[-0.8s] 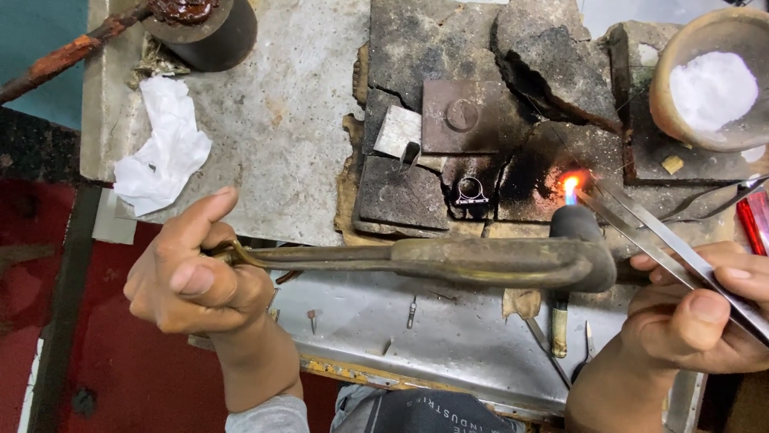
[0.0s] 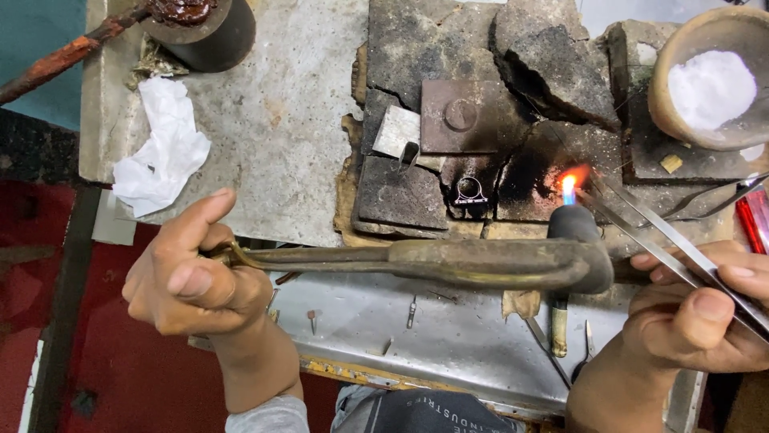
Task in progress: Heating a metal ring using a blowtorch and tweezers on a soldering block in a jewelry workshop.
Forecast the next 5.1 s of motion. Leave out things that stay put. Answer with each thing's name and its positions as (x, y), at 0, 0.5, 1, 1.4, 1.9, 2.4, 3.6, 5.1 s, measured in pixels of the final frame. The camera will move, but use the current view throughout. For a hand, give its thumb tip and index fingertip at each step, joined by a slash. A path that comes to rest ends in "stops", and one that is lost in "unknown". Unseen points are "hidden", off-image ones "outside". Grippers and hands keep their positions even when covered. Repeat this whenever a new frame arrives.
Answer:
brass blowtorch: (424, 257) (426, 256) (428, 254) (426, 253) (427, 256) (429, 256) (414, 240) (428, 239)
left hand: (169, 271)/(220, 202) (171, 270)/(221, 199) (172, 266)/(222, 199) (171, 266)/(221, 199) (170, 269)/(221, 201) (169, 267)/(219, 199) (162, 257)/(210, 197) (187, 254)/(233, 198)
right hand: (714, 294)/(726, 273) (752, 307)/(744, 263) (722, 300)/(728, 275) (715, 298)/(723, 274) (724, 303)/(728, 275) (722, 303)/(727, 272) (706, 291)/(714, 264) (709, 294)/(729, 278)

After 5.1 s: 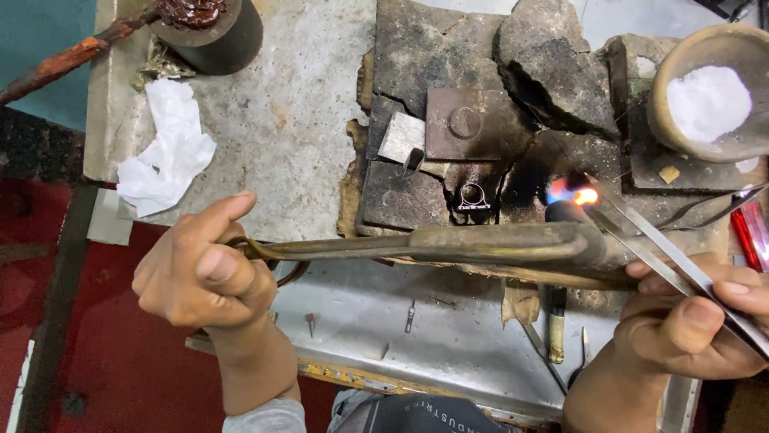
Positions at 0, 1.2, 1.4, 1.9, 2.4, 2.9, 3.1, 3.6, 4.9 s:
left hand: (198, 255)/(241, 200) (202, 253)/(246, 198) (213, 250)/(250, 199) (198, 250)/(244, 195) (194, 251)/(240, 195) (194, 254)/(237, 196) (194, 254)/(236, 196) (191, 255)/(237, 198) (187, 254)/(236, 197)

